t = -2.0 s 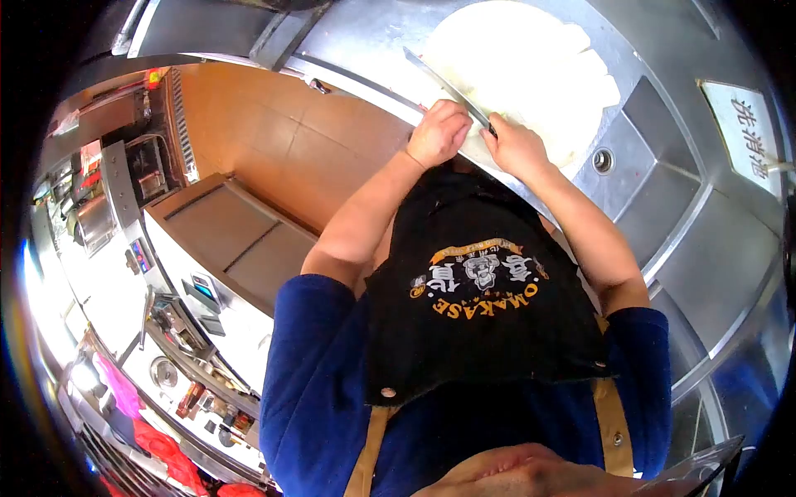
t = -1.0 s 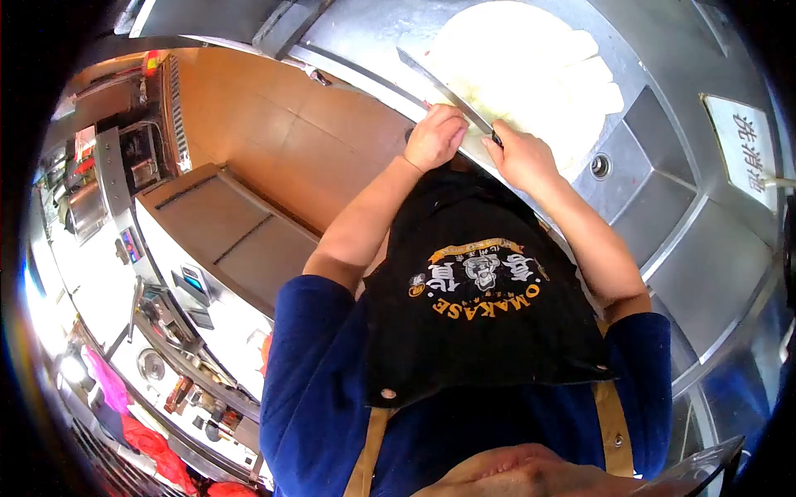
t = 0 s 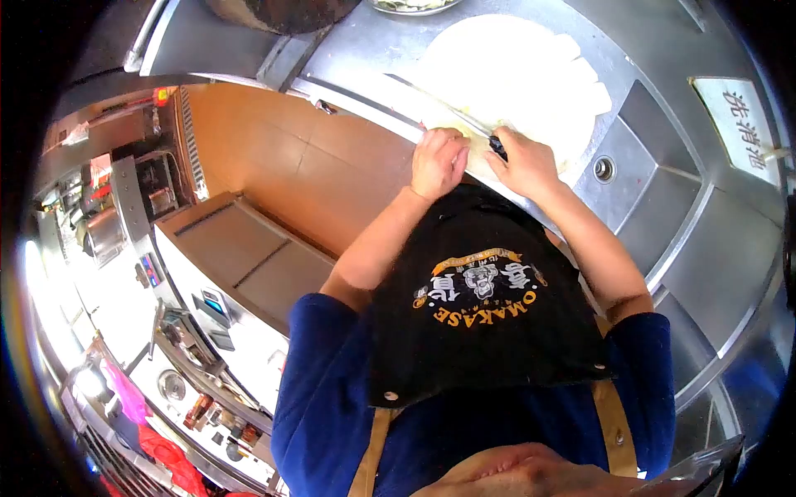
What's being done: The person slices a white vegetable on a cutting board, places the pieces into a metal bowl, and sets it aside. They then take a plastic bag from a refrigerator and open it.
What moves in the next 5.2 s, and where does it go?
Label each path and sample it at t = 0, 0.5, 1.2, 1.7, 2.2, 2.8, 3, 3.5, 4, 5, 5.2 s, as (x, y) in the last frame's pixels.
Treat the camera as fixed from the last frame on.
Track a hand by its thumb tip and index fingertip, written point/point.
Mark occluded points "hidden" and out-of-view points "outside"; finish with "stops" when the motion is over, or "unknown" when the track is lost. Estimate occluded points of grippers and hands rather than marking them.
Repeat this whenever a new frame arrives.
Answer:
steel cleaver with black handle: (450, 108) (501, 159) (466, 153) (457, 85) (502, 135) (495, 116) (471, 90) (514, 92) (490, 32) (547, 157) (539, 163)
white radish slices: (466, 104) (491, 111) (483, 117) outside stops
white radish slices: hidden hidden hidden hidden (477, 81) (496, 74) (497, 62) outside stops
left hand: (464, 152)/(467, 142) (495, 141)/(500, 101) (498, 123)/(504, 100) outside (409, 43)/(419, 31) (507, 67)/(508, 38) (510, 63)/(509, 41) outside outside (469, 27)/(464, 21) (475, 25)/(466, 11)
right hand: (490, 152)/(499, 138) (529, 197)/(535, 186) (455, 176)/(455, 175) (461, 133)/(461, 134) (490, 174)/(487, 175) (479, 149)/(477, 150) (454, 114)/(453, 115) (490, 133)/(491, 129) (474, 79)/(472, 85) (529, 207)/(531, 198) (521, 214)/(526, 203)

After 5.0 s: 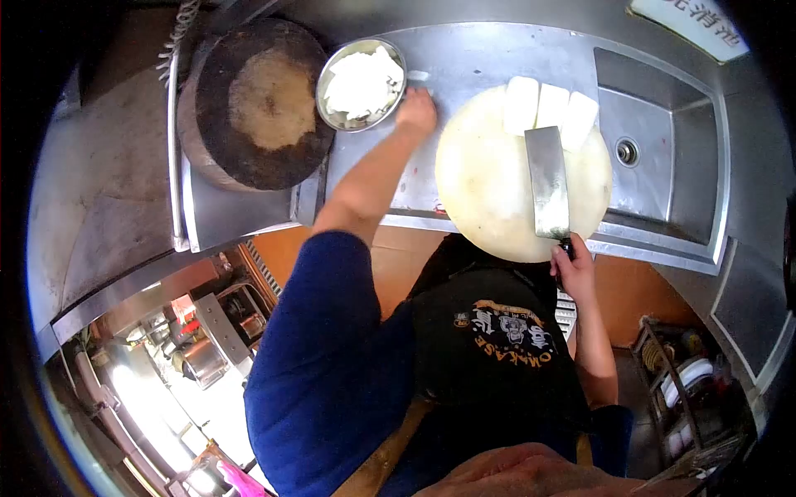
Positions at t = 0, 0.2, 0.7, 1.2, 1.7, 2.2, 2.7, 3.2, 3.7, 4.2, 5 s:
steel cleaver with black handle: (549, 190) (545, 200) (539, 208) (584, 224) (600, 236) (588, 203) (527, 177) (516, 182) (504, 177) (507, 181) (505, 187)
white radish block: (521, 106) (521, 106) (521, 106) (528, 104) (527, 111) (517, 182) (522, 197) (521, 196) (518, 198) stops
left hand: (428, 104)/(421, 99) (434, 95)/(421, 85) (379, 80)/(358, 68) (536, 109)/(505, 86) (525, 113)/(513, 83) (534, 187)/(527, 164) (523, 211)/(527, 199) (523, 211)/(528, 199) (519, 211)/(523, 202) (516, 212)/(521, 203) (512, 215)/(516, 208)
right hand: (551, 247)/(552, 236) (548, 257)/(550, 243) (549, 263)/(550, 249) (599, 284)/(599, 262) (618, 276)/(614, 254) (610, 248)/(611, 234) (559, 214)/(559, 198) (548, 208)/(556, 201) (543, 207)/(550, 199) (540, 212)/(546, 202) (541, 217)/(546, 207)

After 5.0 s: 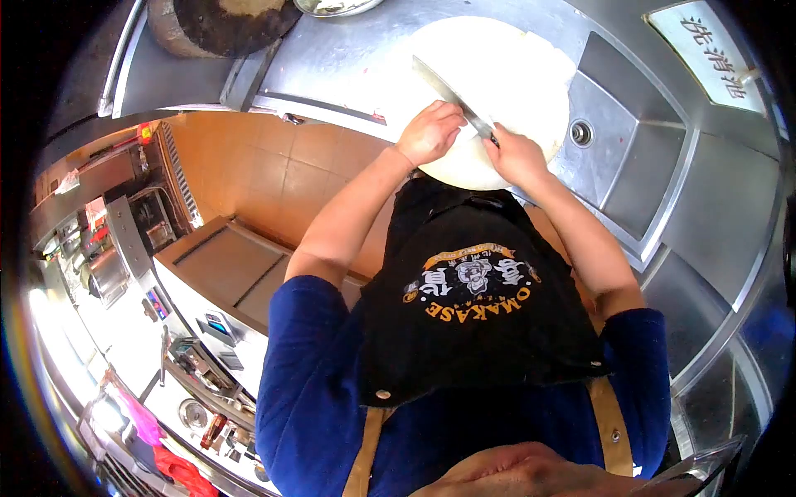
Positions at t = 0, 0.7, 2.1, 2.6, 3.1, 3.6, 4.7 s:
steel cleaver with black handle: (458, 102) (446, 99) (431, 105) (424, 105) (415, 110) stops
white radish block: (465, 119) (458, 120) (443, 128) (438, 127) (436, 128) (437, 121) (437, 93)
left hand: (456, 131)/(464, 125) (450, 133)/(457, 127) (436, 140)/(441, 133) (431, 140)/(435, 133) (427, 145)/(432, 139) (423, 146)/(426, 140) (453, 173)/(457, 126)
right hand: (487, 141)/(494, 135) (476, 140)/(486, 135) (461, 145)/(471, 140) (455, 145)/(466, 139) (447, 150)/(458, 143) (443, 156)/(454, 147) (474, 153)/(477, 143)

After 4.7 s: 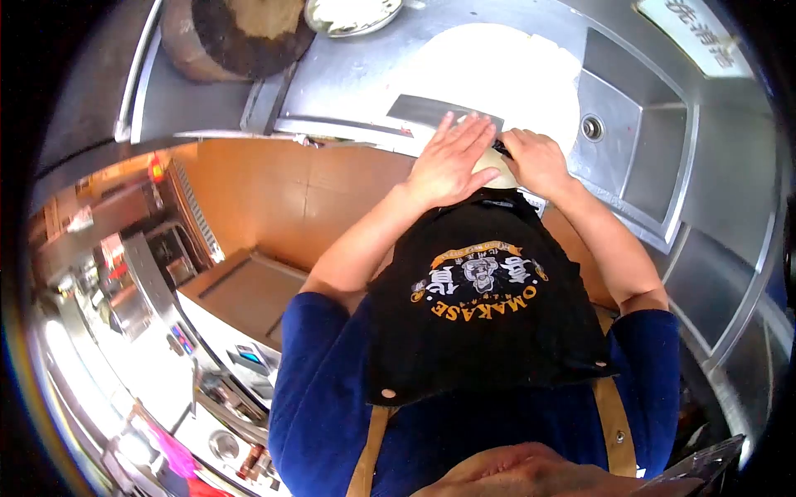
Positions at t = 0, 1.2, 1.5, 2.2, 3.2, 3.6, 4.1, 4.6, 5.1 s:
steel cleaver with black handle: (445, 117) (529, 206) (464, 158) (537, 154) (471, 78) (612, 165) (550, 86) (502, 97) (486, 80)
white radish block: (470, 99) (488, 144) (482, 128) outside outside outside outside hidden hidden
white radish block: (541, 57) (541, 57) (541, 57) (541, 57) (541, 57) (535, 62) (472, 111) (492, 112) (492, 109)
left hand: (493, 174)/(492, 129) (491, 156)/(500, 123) (488, 139)/(487, 107) (475, 62)/(478, 43) (420, 7)/outside (530, 77)/(545, 59) (477, 108)/(475, 97) (489, 120)/(498, 112) (484, 123)/(494, 111)
right hand: (509, 154)/(510, 144) (515, 244)/(513, 240) (452, 191)/(451, 188) (520, 190)/(516, 193) (470, 139)/(473, 132) (592, 195)/(591, 198) (567, 143)/(567, 123) (535, 131)/(534, 126) (517, 110)/(523, 113)

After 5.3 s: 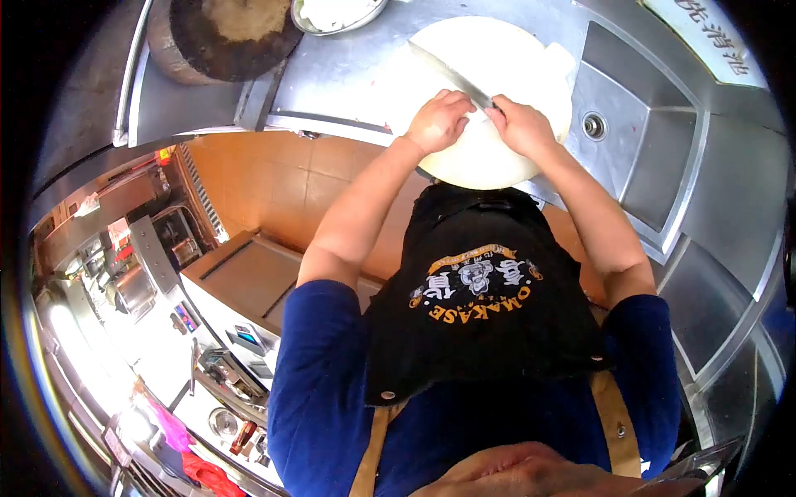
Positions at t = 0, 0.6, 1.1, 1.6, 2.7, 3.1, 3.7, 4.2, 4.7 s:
steel cleaver with black handle: (458, 80) (452, 83) (447, 87) (446, 90) (433, 95) (425, 93) (421, 97) (414, 100) (410, 101)
white radish block: (468, 108) (464, 112) (461, 113) (457, 114) (447, 120) (443, 120) (439, 122) (434, 123) (428, 122)
left hand: (463, 123)/(473, 111) (459, 125)/(468, 112) (454, 127)/(464, 115) (451, 128)/(460, 116) (444, 131)/(449, 120) (440, 131)/(445, 120) (435, 135)/(439, 125) (432, 137)/(433, 128) (428, 137)/(429, 130)

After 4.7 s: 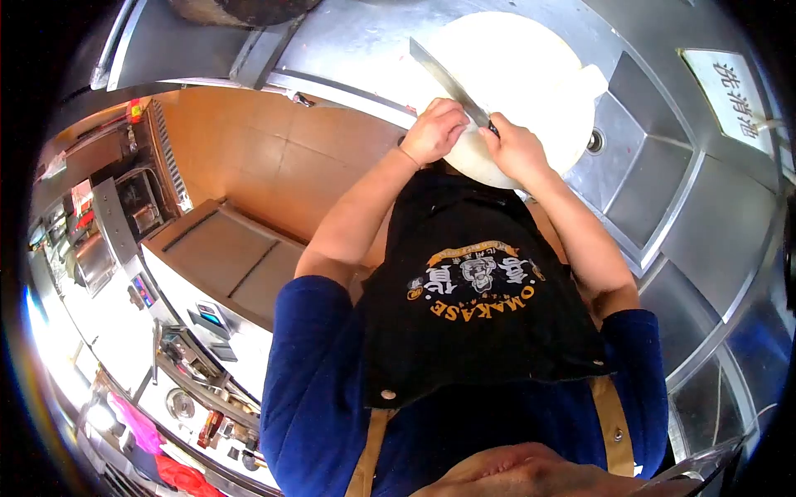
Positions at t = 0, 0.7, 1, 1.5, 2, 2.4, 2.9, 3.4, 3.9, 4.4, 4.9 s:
steel cleaver with black handle: (453, 88) (449, 94) (447, 95) (464, 87) (480, 162) (509, 163) (460, 118) (447, 54) (508, 118) (476, 35) (626, 196)
white radish block: (470, 114) (471, 107) (472, 105) (502, 81) (498, 88) (499, 118) (491, 78) outside outside stops
left hand: (461, 129)/(466, 123) (456, 129)/(459, 124) (453, 128)/(458, 122) (498, 156)/(511, 117) (511, 100)/(520, 67) (499, 136)/(517, 108) (501, 91)/(508, 70) outside (537, 97)/(545, 86) outside (584, 101)/(589, 73)
right hand: (483, 133)/(494, 128) (477, 140)/(489, 134) (475, 140)/(487, 137) (515, 145)/(521, 135) (518, 224)/(524, 210) (485, 199)/(481, 196) (447, 149)/(447, 149) (446, 107)/(443, 106) (477, 143)/(476, 142) (470, 102)/(470, 94) (602, 216)/(600, 217)

